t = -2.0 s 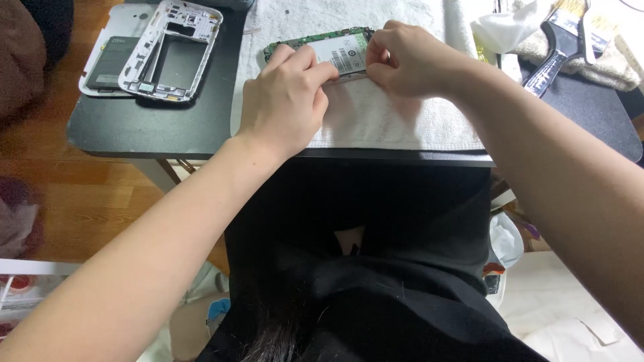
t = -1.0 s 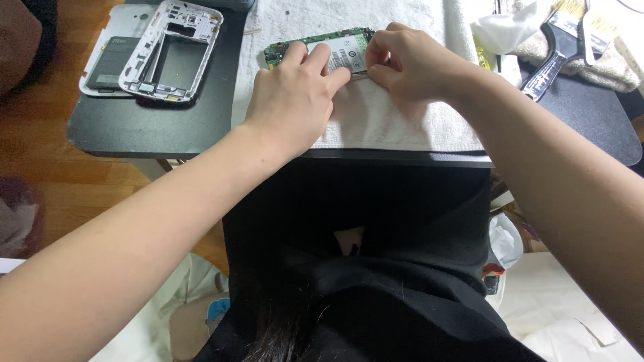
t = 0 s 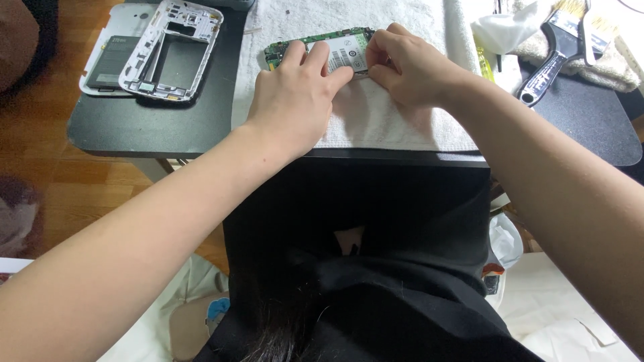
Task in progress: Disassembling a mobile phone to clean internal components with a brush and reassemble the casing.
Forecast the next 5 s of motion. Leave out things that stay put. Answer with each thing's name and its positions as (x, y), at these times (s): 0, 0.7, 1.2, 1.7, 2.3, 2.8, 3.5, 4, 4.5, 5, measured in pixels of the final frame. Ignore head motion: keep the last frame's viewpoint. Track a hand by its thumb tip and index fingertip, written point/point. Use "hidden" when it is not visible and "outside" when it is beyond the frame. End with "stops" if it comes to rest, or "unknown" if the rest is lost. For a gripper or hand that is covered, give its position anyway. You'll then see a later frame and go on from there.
left hand: (315, 95)/(337, 81) (315, 100)/(337, 81) (309, 109)/(342, 81) (316, 105)/(346, 88) (323, 102)/(354, 79) (351, 66)/(362, 71) (333, 83)/(352, 82) (340, 75)/(352, 75) (340, 80)/(351, 77) (341, 82)/(352, 76)
right hand: (376, 70)/(373, 69) (375, 70)/(373, 71) (376, 70)/(375, 70) (380, 74)/(380, 70) (393, 69)/(385, 66) (381, 70)/(380, 67) (381, 73)/(378, 72) (379, 69)/(376, 71) stops

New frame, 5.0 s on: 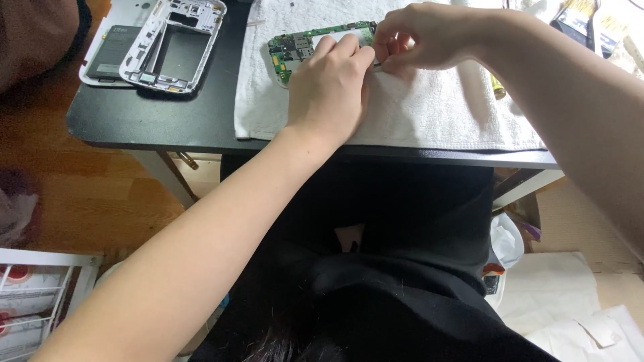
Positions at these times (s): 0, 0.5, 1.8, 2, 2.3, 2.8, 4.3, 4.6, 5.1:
left hand: (349, 77)/(360, 70) (354, 79)/(364, 68) (358, 80)/(361, 70) (357, 79)/(365, 68) (355, 80)/(366, 65) (359, 80)/(370, 71) (361, 78)/(367, 71) (360, 83)/(365, 78) (351, 54)/(320, 25)
right hand: (385, 64)/(387, 65) (388, 65)/(386, 67) (394, 61)/(391, 69) (393, 61)/(388, 69) (395, 61)/(386, 65) (394, 65)/(390, 67) (408, 60)/(390, 49) (410, 65)/(389, 62) (385, 67)/(376, 22)

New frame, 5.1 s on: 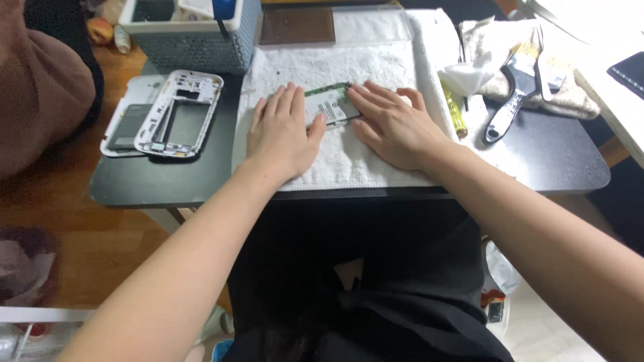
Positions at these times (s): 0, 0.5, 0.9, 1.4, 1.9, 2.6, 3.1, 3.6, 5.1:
phone body with green circuit board: (312, 108) (315, 109) (317, 108) (329, 117) (332, 112) stops
left hand: (325, 115)/(299, 92) (347, 104)/(310, 81) (359, 122)/(319, 84) (359, 139)/(337, 84) (248, 101)/(267, 82) (260, 98)/(273, 70) (260, 102)/(270, 68) (264, 102)/(277, 75) (154, 95)/(167, 90)
right hand: (355, 123)/(345, 87) (379, 106)/(377, 78) (386, 112)/(388, 97) (322, 60)/(314, 64) (288, 74)/(284, 73) (279, 94)/(279, 98) (283, 98)/(281, 99) (284, 100)/(290, 98) (257, 91)/(253, 92)

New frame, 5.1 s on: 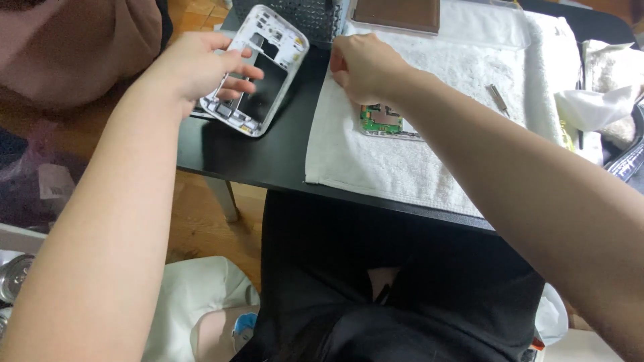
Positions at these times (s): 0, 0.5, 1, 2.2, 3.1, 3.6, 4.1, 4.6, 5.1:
white phone midframe: (255, 72) (326, 65) (403, 75) (388, 90) (391, 95) (390, 95) (391, 93) (391, 94) (328, 73)
small thin button strip: hidden hidden (408, 64) (361, 82) (363, 89) (363, 87) (357, 88) (367, 93) hidden
left hand: (241, 58)/(253, 54) (298, 67)/(305, 44) (391, 75)/(356, 12) (352, 78)/(347, 41) (353, 82)/(347, 42) (349, 78)/(341, 43) (323, 67)/(340, 37) (327, 78)/(341, 38) (273, 62)/(266, 40)
right hand: (342, 73)/(337, 72) (394, 7)/outside (418, 64)/(411, 58) (363, 96)/(362, 91) (367, 99)/(368, 100) (367, 96)/(372, 93) (369, 90)/(367, 95) (382, 94)/(376, 90) (414, 105)/(409, 85)

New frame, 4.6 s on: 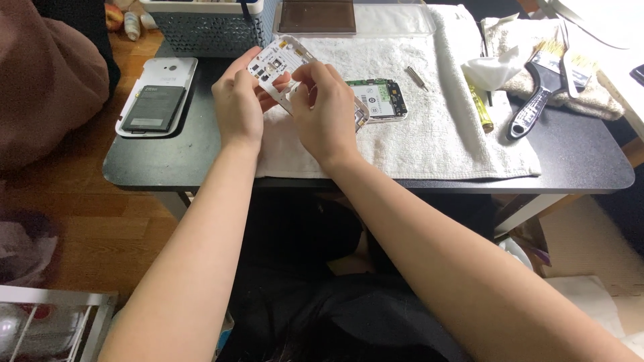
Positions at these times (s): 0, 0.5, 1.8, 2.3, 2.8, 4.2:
white phone midframe: (308, 84) (250, 76) (230, 79) (252, 70) (291, 57) (293, 60)
small thin button strip: (289, 88) hidden hidden (324, 49) (266, 79) (259, 86)
left hand: (250, 81)/(260, 47) (201, 77)/(190, 58) (186, 97)/(163, 63) (211, 84)/(194, 65) (238, 75)/(229, 68) (243, 80)/(237, 61)
right hand: (304, 88)/(297, 85) (338, 95)/(328, 78) (309, 129)/(300, 110) (335, 53)/(328, 45) (274, 78)/(269, 74) (269, 85)/(270, 82)

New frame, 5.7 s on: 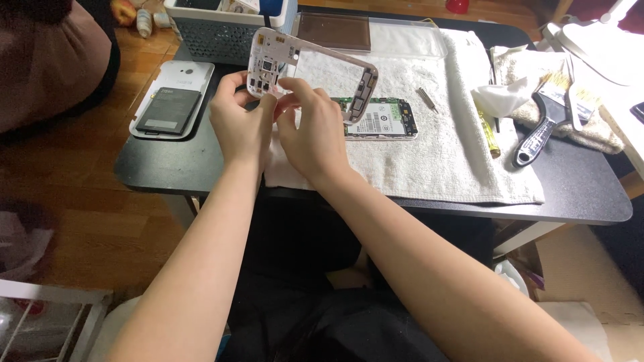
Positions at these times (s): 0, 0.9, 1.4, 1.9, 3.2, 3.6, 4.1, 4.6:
white phone midframe: (311, 75) (277, 94) (251, 109) (238, 125) stops
black-handled paintbrush: (549, 114) (549, 114) (549, 114) (549, 114) (543, 117) (544, 115) (566, 73) (363, 72)
left hand: (271, 94)/(257, 76) (248, 95)/(261, 81) (223, 90)/(224, 81) (208, 99)/(221, 106) (340, 111)/(332, 88) (344, 119)/(334, 91) (362, 133)/(335, 86) (340, 134)/(315, 44)

